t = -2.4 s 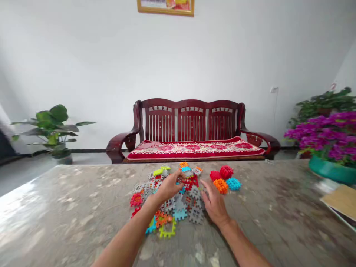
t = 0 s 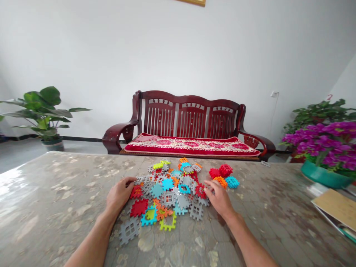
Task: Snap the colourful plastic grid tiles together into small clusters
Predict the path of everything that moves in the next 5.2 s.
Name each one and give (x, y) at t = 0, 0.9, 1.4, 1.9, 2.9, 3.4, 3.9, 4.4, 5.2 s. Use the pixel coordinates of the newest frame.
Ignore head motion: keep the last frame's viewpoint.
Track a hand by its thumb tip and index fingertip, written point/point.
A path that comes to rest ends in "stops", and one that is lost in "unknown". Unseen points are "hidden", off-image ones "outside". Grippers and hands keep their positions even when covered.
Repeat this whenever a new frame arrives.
red lattice tile: (201, 191) (225, 169) (227, 165) (225, 168) stops
solid red tile: (139, 208) (139, 208) (139, 208) (139, 208) (139, 208) (134, 207) (155, 192) (184, 187) (195, 176)
left hand: (133, 183)/(135, 181) (133, 183)/(135, 181) (133, 183)/(135, 181) (133, 183)/(135, 180) (140, 183)/(144, 180) stops
right hand: (206, 189)/(203, 183) (225, 176)/(221, 164) (231, 169)/(222, 161) (231, 172)/(223, 161) (174, 196)/(170, 189) (136, 220)/(137, 211) (161, 188)/(156, 183) (189, 183)/(185, 178) (194, 181)/(193, 167)

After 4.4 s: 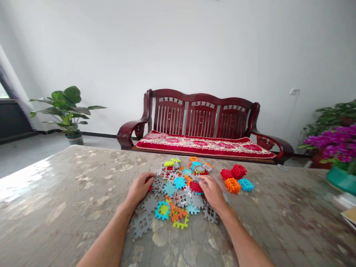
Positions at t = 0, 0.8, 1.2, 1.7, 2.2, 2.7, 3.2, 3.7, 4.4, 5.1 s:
solid red tile: (196, 186) (207, 176) (227, 167) (225, 171) (224, 174) (227, 172) stops
blue open frame tile: (198, 188) (198, 188) (198, 188) (198, 188) (198, 188) (198, 188) (198, 188) (198, 189) (196, 181) (196, 181)
grey window tile: (211, 213) (211, 213) (211, 213) (211, 213) (211, 213) (211, 213) (210, 205) (209, 201) (207, 194) (207, 194)
right hand: (202, 182)/(197, 177) (206, 181)/(205, 166) (228, 173)/(225, 164) (227, 171)/(224, 165) (223, 168)/(221, 167) (212, 191)/(212, 181) (206, 211)/(205, 189) (211, 196)/(207, 189) (222, 193)/(217, 182) (218, 192)/(212, 185)

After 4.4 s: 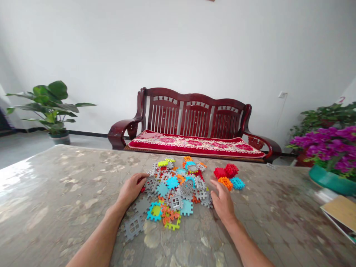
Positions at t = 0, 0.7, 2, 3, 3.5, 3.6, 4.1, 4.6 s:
right hand: (214, 192)/(210, 181) (211, 191)/(205, 184) (208, 196)/(202, 188) (208, 194)/(205, 183) (209, 193)/(207, 183) (208, 192)/(208, 183) (207, 191)/(205, 187) (209, 190)/(207, 187)

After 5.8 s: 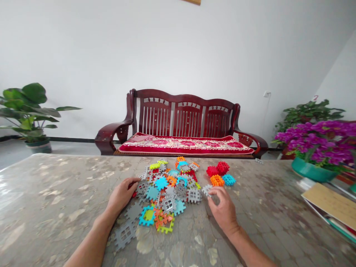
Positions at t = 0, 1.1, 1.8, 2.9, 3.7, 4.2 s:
grey lattice tile: (207, 191) (219, 192) (222, 194) stops
left hand: (137, 183)/(140, 181) (137, 183)/(140, 181) (137, 183)/(140, 181) (135, 184)/(140, 181) (152, 193)/(156, 184) (138, 188)/(148, 184)
right hand: (211, 197)/(210, 195) (223, 197)/(220, 195) (201, 188)/(196, 180) (192, 177)/(186, 171) (170, 198)/(166, 188) (186, 188)/(177, 188)

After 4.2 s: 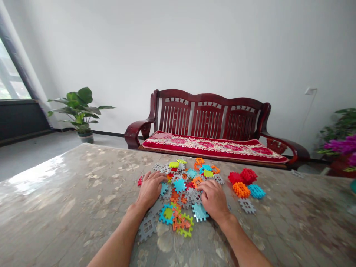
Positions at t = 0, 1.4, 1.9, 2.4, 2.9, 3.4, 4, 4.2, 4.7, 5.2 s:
red lattice tile: hidden (189, 186) (205, 177) (210, 182) (210, 182) (211, 179) (248, 166) (251, 170) (252, 172) (249, 173)
left hand: (160, 183)/(168, 182) (154, 177)/(153, 171) stops
right hand: (206, 192)/(197, 191) (193, 188)/(186, 183) (210, 173)/(208, 172) (215, 186)/(209, 173) (218, 190)/(205, 176) (216, 186)/(207, 173) (246, 173)/(246, 160) (255, 177)/(252, 165) stops

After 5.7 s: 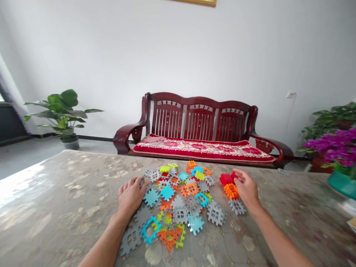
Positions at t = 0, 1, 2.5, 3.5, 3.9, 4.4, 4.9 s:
red lattice tile: hidden hidden (193, 181) (195, 188) (196, 188) (228, 173) (241, 171)
right hand: (235, 178)/(232, 170) (169, 191)/(168, 184) (197, 183)/(191, 181) (196, 194)/(193, 183) (194, 193)/(193, 181) (226, 175)/(227, 164) (244, 174)/(241, 164)

